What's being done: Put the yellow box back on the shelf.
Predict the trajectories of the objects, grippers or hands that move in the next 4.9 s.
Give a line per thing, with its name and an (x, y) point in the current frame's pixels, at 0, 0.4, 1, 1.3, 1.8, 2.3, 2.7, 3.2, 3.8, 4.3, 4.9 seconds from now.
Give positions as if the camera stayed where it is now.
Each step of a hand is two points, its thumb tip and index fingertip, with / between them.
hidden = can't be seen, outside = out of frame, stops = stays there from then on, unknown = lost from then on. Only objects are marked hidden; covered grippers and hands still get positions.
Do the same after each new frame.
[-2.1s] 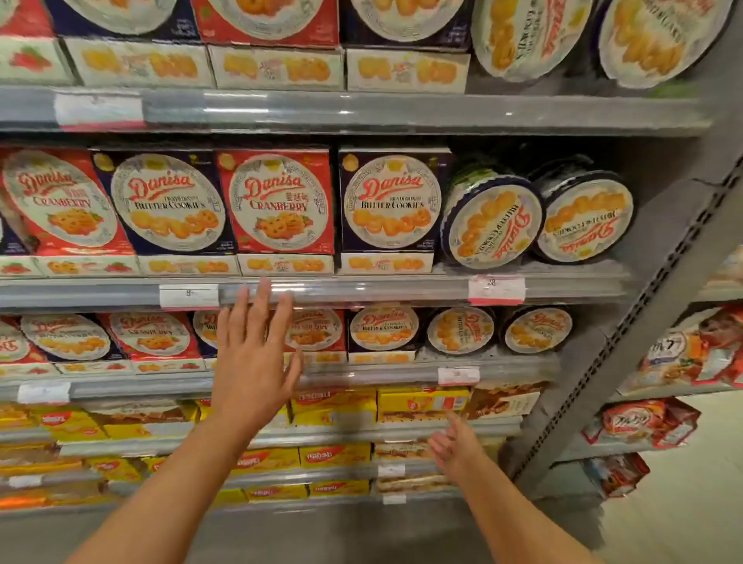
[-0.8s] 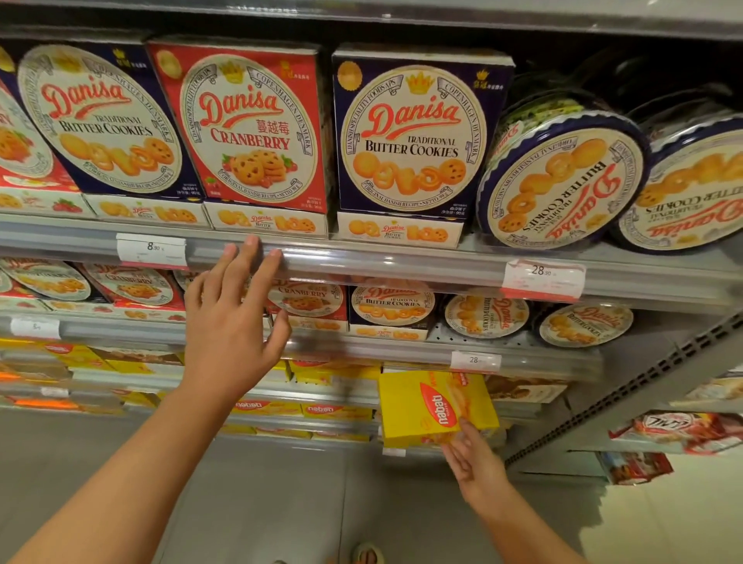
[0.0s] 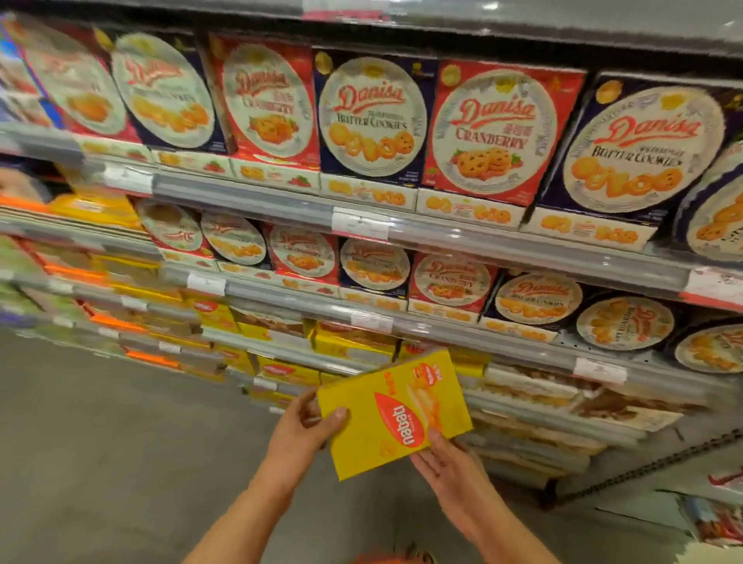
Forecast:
yellow Nabati wafer box: (395, 413) (236, 424) (97, 388) (95, 372) (117, 355) (135, 346) (194, 353) (230, 331) (251, 312) (257, 315) (264, 318)
cream and brown wafer box: (273, 324) (273, 324) (273, 324) (270, 328) (274, 336) (262, 375) (234, 411) (241, 388) (262, 368) (268, 360) (278, 364)
left hand: (352, 414)/(327, 397) (181, 449)/(160, 419) (45, 416)/(5, 400) (47, 398)/(14, 384) (74, 372)/(46, 361) (96, 356)/(85, 337) (157, 355)/(157, 327) (200, 332)/(199, 306) (215, 323)/(215, 300) (228, 319)/(233, 303) (232, 319)/(232, 297)
right hand: (427, 434)/(423, 419) (300, 440)/(306, 421) (270, 354)/(275, 316) (276, 341)/(282, 314) (299, 339)/(298, 337) (254, 375)/(276, 342) (211, 388)/(250, 346) (233, 361)/(271, 337) (259, 341)/(292, 318) (267, 336)/(291, 318) (274, 343)/(299, 330)

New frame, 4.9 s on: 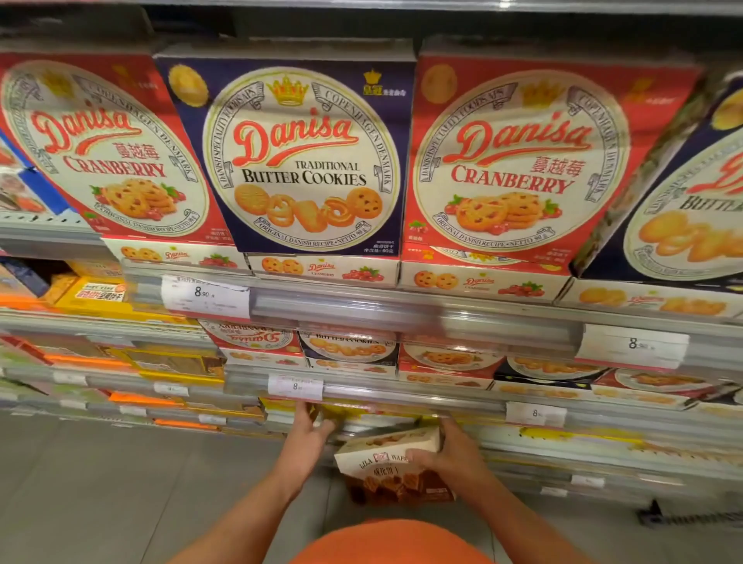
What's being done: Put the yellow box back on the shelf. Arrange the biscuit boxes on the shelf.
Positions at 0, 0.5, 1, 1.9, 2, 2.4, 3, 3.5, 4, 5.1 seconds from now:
cream and brown wafer box: (395, 467) (427, 498) (461, 539) (725, 497) (737, 487) (742, 461) (724, 449) (706, 451) (694, 447) (694, 447)
left hand: (332, 424)/(321, 391) (368, 470)/(372, 476) (410, 523)/(399, 526) (727, 513)/(727, 492) outside/(732, 485) outside outside/(729, 438) outside/(727, 434) (728, 478)/(706, 447) (494, 470)/(473, 412)
right hand: (405, 459)/(421, 424) (459, 482)/(474, 461) (520, 524)/(526, 511) outside outside outside outside outside outside outside

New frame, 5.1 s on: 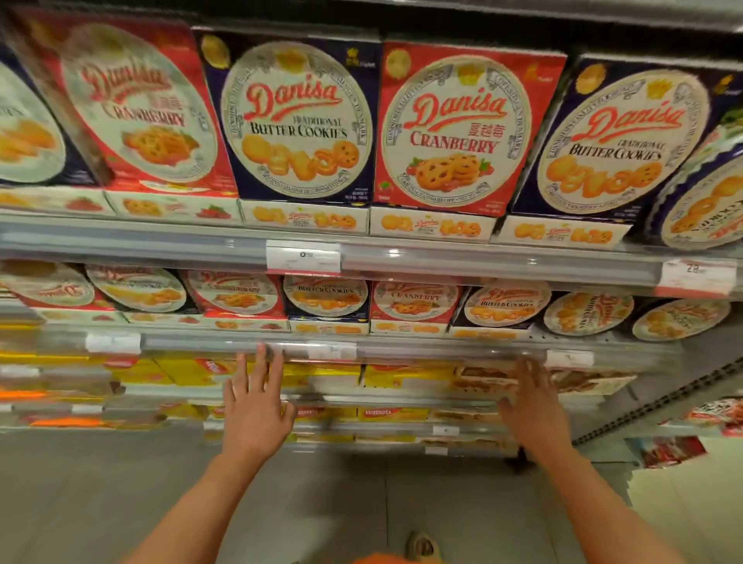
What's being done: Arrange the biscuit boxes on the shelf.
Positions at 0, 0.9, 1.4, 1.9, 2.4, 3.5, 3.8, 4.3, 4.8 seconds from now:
red Danisa cranberry cookie box: (414, 300) (409, 302) (421, 323) (373, 359) (283, 360) (95, 302) (108, 297) (127, 291) (141, 287)
navy Danisa butter cookie box: (137, 290) (137, 290) (137, 290) (137, 290) (138, 289) (22, 392) (8, 380) (23, 368) (29, 371)
left hand: (294, 399)/(273, 350) (284, 399)/(273, 344) (285, 399)/(271, 342) (209, 348)/(202, 307) (120, 303)/(108, 274) outside outside outside outside
right hand: (501, 399)/(522, 356) (415, 315)/(433, 289) (444, 337)/(450, 305) (402, 376)/(413, 334) (301, 379)/(313, 336) (94, 311)/(103, 279) (118, 302)/(114, 271) (134, 304)/(137, 276) (179, 305)/(161, 298)

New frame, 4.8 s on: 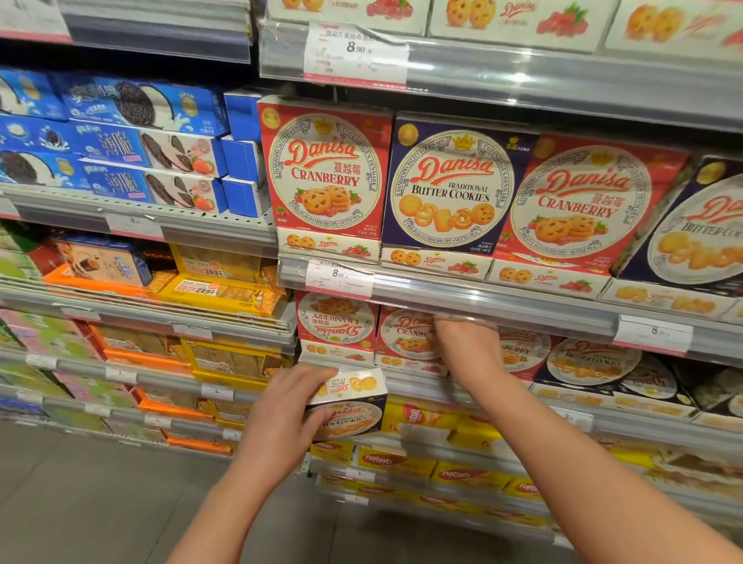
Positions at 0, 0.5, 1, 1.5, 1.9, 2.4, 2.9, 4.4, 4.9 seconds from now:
navy Danisa butter cookie box: (346, 404) (401, 420) (534, 462) (716, 421) (702, 395) (686, 391) (677, 382) (687, 381) (687, 381)
left hand: (330, 411)/(333, 370) (385, 428)/(393, 385) (541, 466)/(556, 415) (608, 388)/(612, 324) (602, 379)/(597, 314) (601, 380)/(598, 316) (609, 377)/(598, 315) (635, 364)/(593, 323) (641, 368)/(595, 324)
right hand: (457, 357)/(449, 349) (441, 421)/(441, 378) (554, 468)/(546, 427) outside outside (710, 415)/(732, 394) (703, 372)/(709, 371) outside outside

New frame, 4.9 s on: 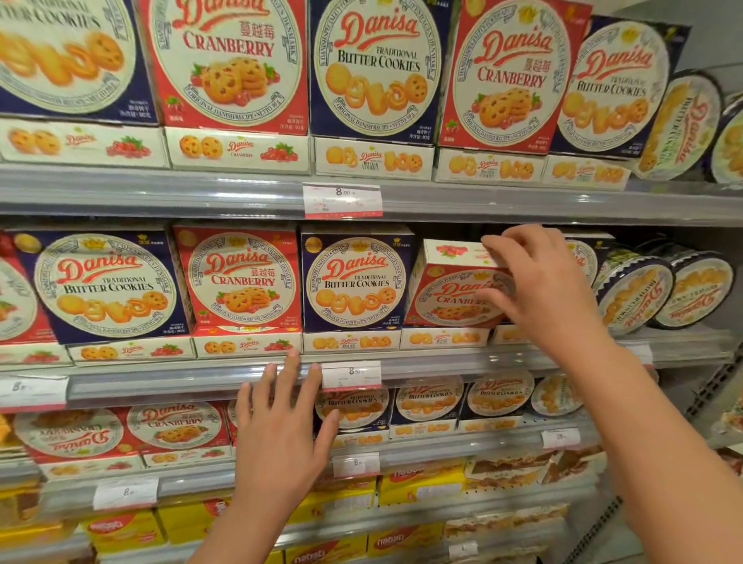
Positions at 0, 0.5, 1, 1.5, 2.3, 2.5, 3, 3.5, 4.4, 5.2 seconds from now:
red Danisa cranberry cookie box: (459, 286) (451, 300) (356, 319) (189, 296) (113, 292) (124, 288) (96, 286) (102, 284) stops
navy Danisa butter cookie box: (104, 285) (104, 285) (89, 290) (29, 424) outside outside (18, 449) (189, 420) (374, 402) (355, 400)
left hand: (333, 410)/(310, 375) (178, 328)/(160, 283) (102, 314)/(63, 247) (6, 457)/outside outside outside outside (161, 435)/(162, 363) (247, 256)/(238, 218) (228, 249)/(232, 223)
right hand: (485, 295)/(495, 241) (473, 318)/(475, 255) (362, 325)/(361, 265) (178, 306)/(190, 238) (108, 297)/(103, 240) (135, 315)/(116, 229) (100, 313)/(107, 245) (170, 443)/(197, 373) (400, 423)/(409, 368) (377, 410)/(389, 360)

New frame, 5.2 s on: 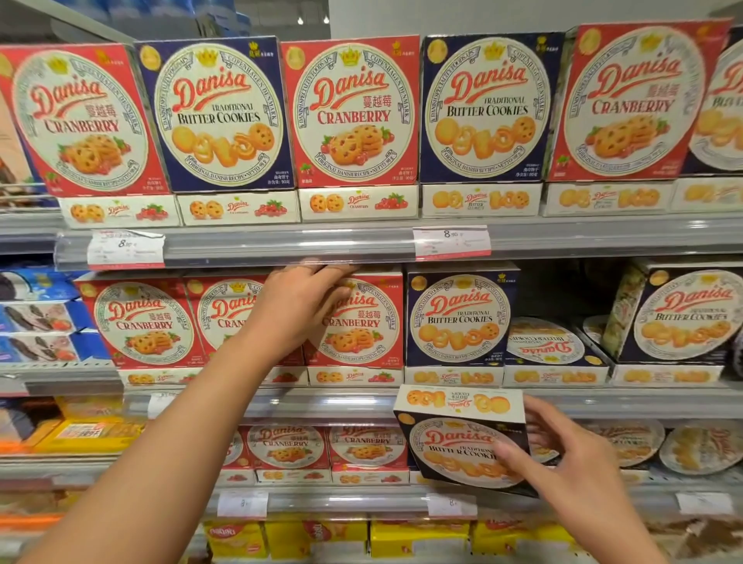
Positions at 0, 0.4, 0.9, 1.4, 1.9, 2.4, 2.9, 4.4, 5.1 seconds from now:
navy Danisa butter cookie box: (464, 440) (461, 434) (505, 429) (588, 426) (627, 377) (591, 333) (570, 320) (604, 308) (604, 308)
red Danisa cranberry cookie box: (636, 102) (636, 102) (636, 102) (636, 102) (636, 102) (636, 102) (636, 102) (616, 106) (560, 152)
left hand: (342, 289)/(344, 264) (359, 311)/(345, 272) (371, 318)/(365, 276) (540, 453)/(520, 399) (570, 395)/(536, 340) (455, 288)/(436, 241) (453, 285)/(437, 241) (459, 274)/(440, 247) (410, 164)/(407, 121)
right hand: (495, 455)/(502, 401) (494, 452)/(506, 398) (541, 451)/(548, 402) (625, 442)/(649, 372) (640, 386)/(640, 326) (607, 337)/(599, 291) (568, 338)/(568, 263) (619, 86)/(649, 20) (602, 94)/(575, 29)

